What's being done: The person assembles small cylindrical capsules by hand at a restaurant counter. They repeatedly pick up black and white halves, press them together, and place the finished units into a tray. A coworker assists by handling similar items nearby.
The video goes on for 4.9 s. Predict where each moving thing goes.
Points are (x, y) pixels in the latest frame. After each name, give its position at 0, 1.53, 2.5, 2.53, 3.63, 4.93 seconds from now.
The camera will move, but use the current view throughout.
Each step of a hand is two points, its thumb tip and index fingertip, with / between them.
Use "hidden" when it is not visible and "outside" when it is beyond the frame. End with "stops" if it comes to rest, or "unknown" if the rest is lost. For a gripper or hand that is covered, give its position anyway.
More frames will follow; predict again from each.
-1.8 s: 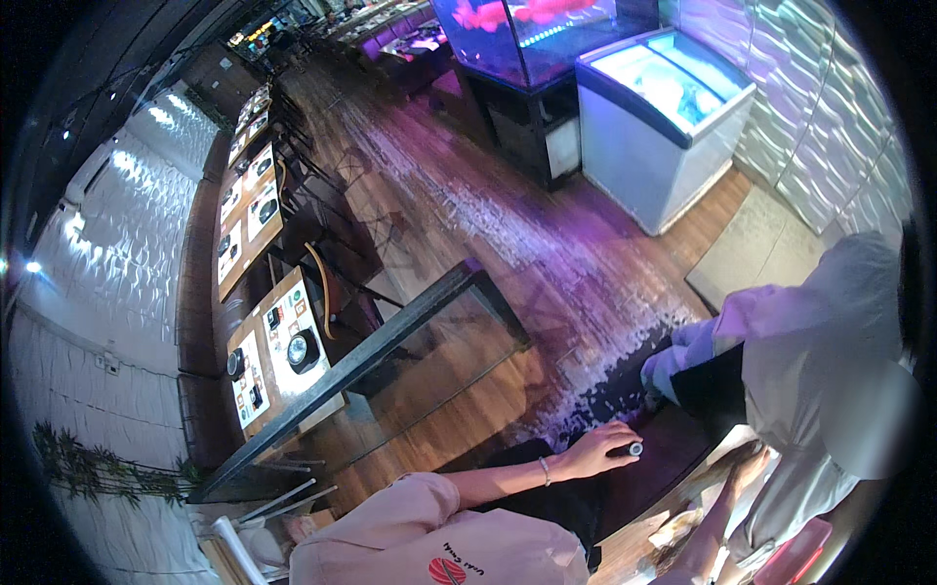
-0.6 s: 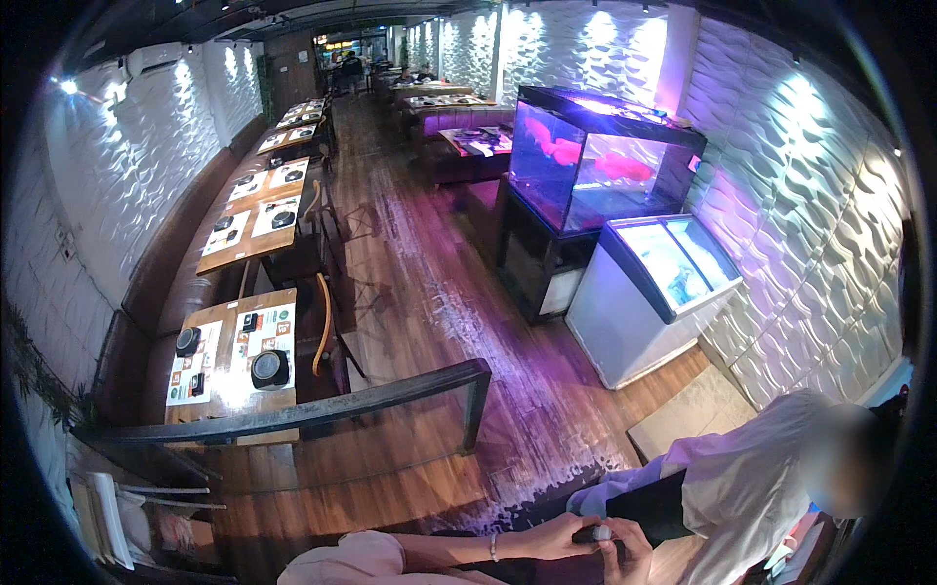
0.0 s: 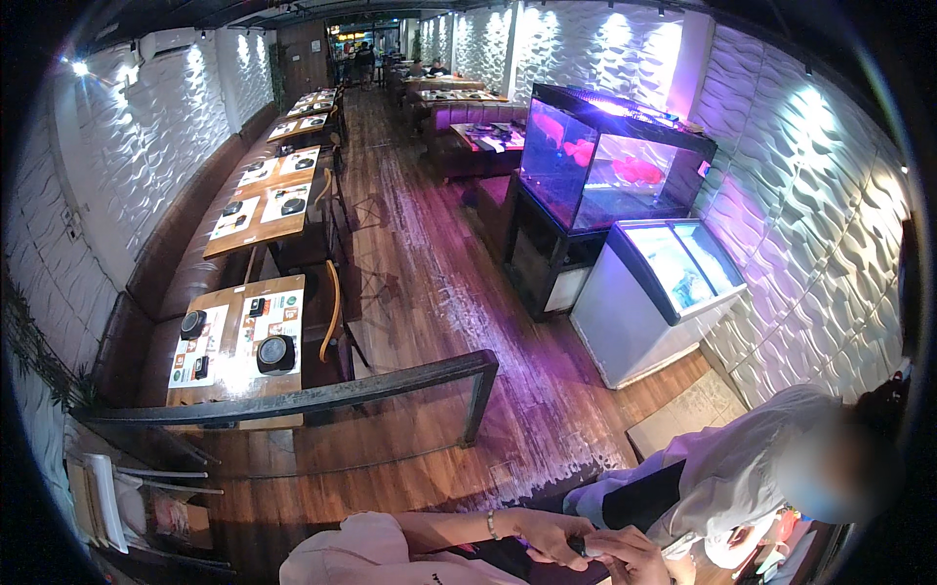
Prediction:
small dark bottle with white cap: (581, 547) (626, 527) (631, 526) (630, 525) (624, 518) outside
left hand: (585, 564)/(582, 562) (647, 540)/(650, 523) (643, 535)/(654, 510) (644, 532)/(654, 507) (641, 536)/(639, 518) outside
right hand: (609, 555)/(596, 545) (640, 526)/(649, 514) (647, 512)/(653, 514) (648, 510)/(653, 517) (623, 529)/(641, 515) outside

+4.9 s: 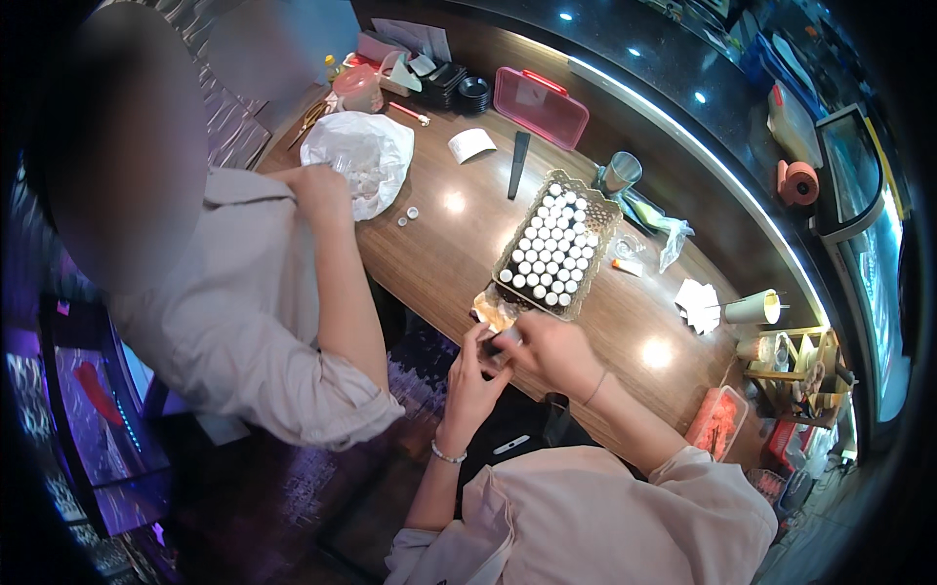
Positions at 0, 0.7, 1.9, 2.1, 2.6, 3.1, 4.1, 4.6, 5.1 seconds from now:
left hand: (511, 362)/(490, 331) (427, 278)/(421, 271) (435, 283)/(431, 281) (438, 286)/(435, 284) (452, 303)/(449, 302) (437, 319)/(429, 324) (343, 393)/(348, 400) (337, 403)/(339, 409) (475, 255)/(469, 247)
right hand: (502, 343)/(526, 335) (594, 239)/(599, 230) (449, 307)/(453, 285) (427, 278)/(432, 246) (469, 362)/(474, 359) (732, 282)/(700, 312) (264, 397)/(276, 406) (579, 317)/(582, 329) (569, 284)/(570, 284)

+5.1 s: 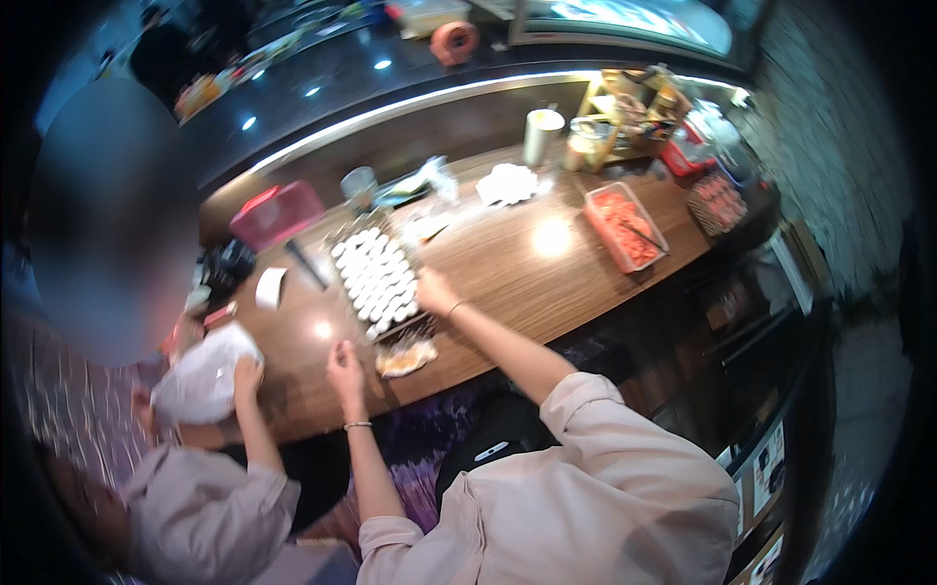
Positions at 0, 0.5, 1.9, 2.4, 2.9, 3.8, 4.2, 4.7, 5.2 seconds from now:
woven basket of white-capped bottles: (375, 275) (370, 286) (690, 260) (757, 240) (772, 169) (716, 133) (711, 127) (701, 130) (702, 130)
left hand: (339, 350)/(334, 349) (339, 315)/(337, 326) (647, 263)/(637, 273) (730, 236)/(723, 239) (749, 174)/(745, 180) (708, 147)/(701, 145) (719, 145)/(707, 137) (748, 152)/(743, 142) (695, 219)/(686, 229)
right hand: (409, 288)/(411, 287) (410, 299)/(413, 303) (708, 307)/(701, 314) (763, 278)/(759, 286) (782, 199)/(780, 207) (725, 148)/(723, 148) (717, 145)/(714, 143) (712, 140)/(710, 141) (727, 138)/(725, 140)

